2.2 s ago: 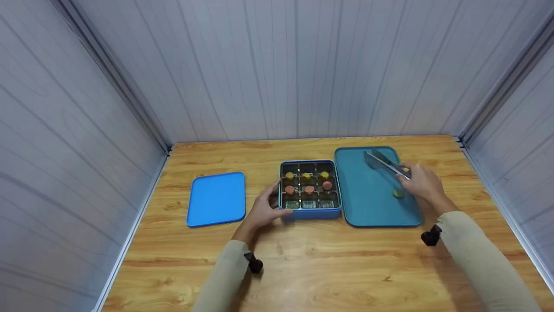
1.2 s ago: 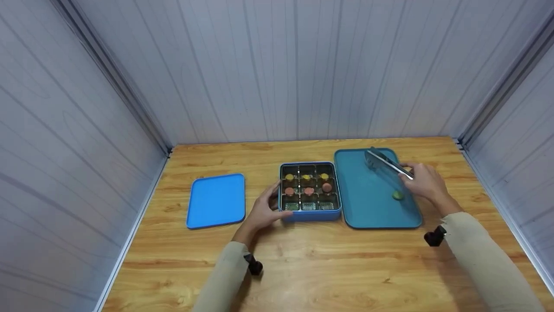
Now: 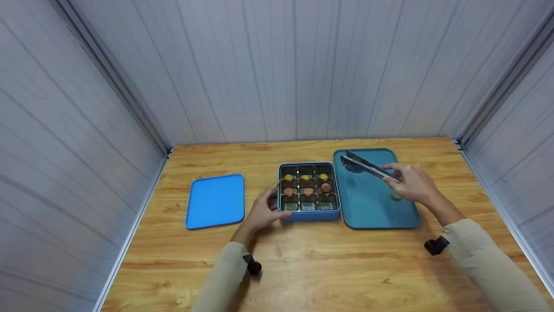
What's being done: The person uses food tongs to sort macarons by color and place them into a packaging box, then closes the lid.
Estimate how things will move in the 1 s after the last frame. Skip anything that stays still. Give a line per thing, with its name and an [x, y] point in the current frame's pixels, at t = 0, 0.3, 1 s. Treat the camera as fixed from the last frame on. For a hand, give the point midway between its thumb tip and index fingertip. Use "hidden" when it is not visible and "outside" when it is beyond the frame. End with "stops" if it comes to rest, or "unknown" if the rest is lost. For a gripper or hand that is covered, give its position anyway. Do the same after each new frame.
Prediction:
metal food tongs: [373, 168] [364, 172] [346, 181]
right hand: [379, 173] [372, 175] [356, 183]

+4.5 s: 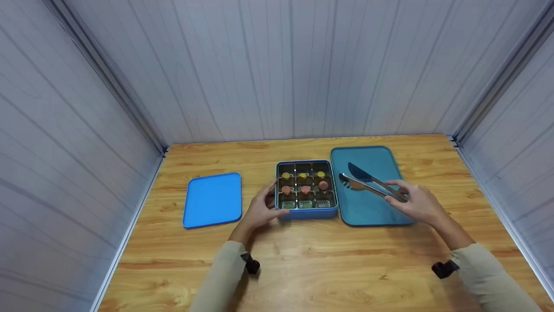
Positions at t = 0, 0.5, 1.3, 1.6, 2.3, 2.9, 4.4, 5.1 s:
metal food tongs: [375, 185] [393, 183] [416, 186] [418, 192] [418, 194] [418, 193] [394, 179] [376, 176]
right hand: [380, 190] [400, 189] [423, 192] [424, 197] [423, 200] [425, 200] [402, 185] [384, 179]

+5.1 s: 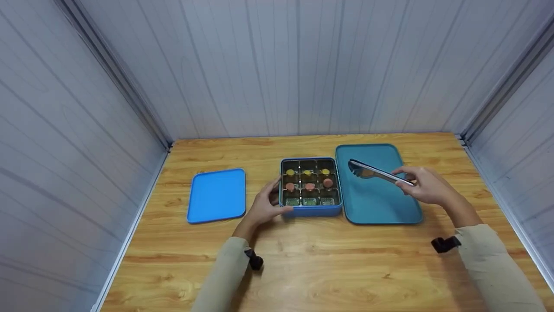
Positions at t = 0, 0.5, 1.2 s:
metal food tongs: [382, 174] [367, 176] hidden
right hand: [390, 178] [374, 179] unknown

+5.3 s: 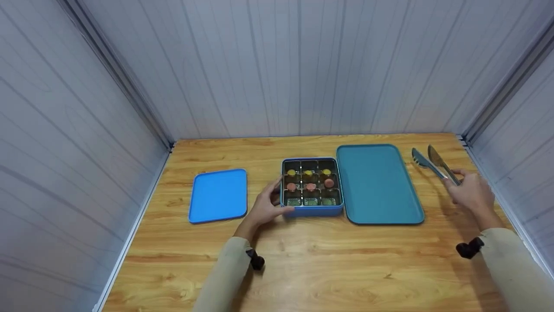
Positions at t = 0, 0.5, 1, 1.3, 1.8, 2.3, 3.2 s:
metal food tongs: [440, 170] [439, 174] [438, 176] [437, 179] stops
left hand: [286, 189] [286, 189] [286, 189] [286, 189] [285, 189] [277, 176] [225, 167]
right hand: [444, 172] [442, 177] [440, 179] [437, 185] [437, 186] [432, 166] [346, 155]

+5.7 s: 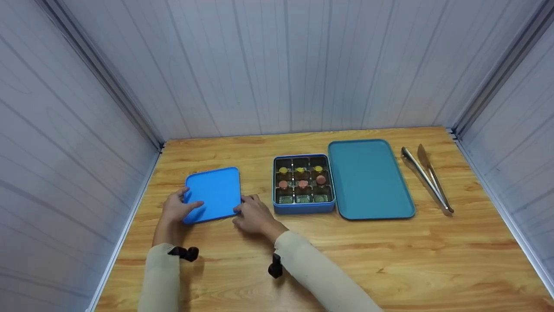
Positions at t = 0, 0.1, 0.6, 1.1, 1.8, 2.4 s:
blue square lid: hidden [212, 195] [215, 196] [218, 198] [219, 194] [234, 184]

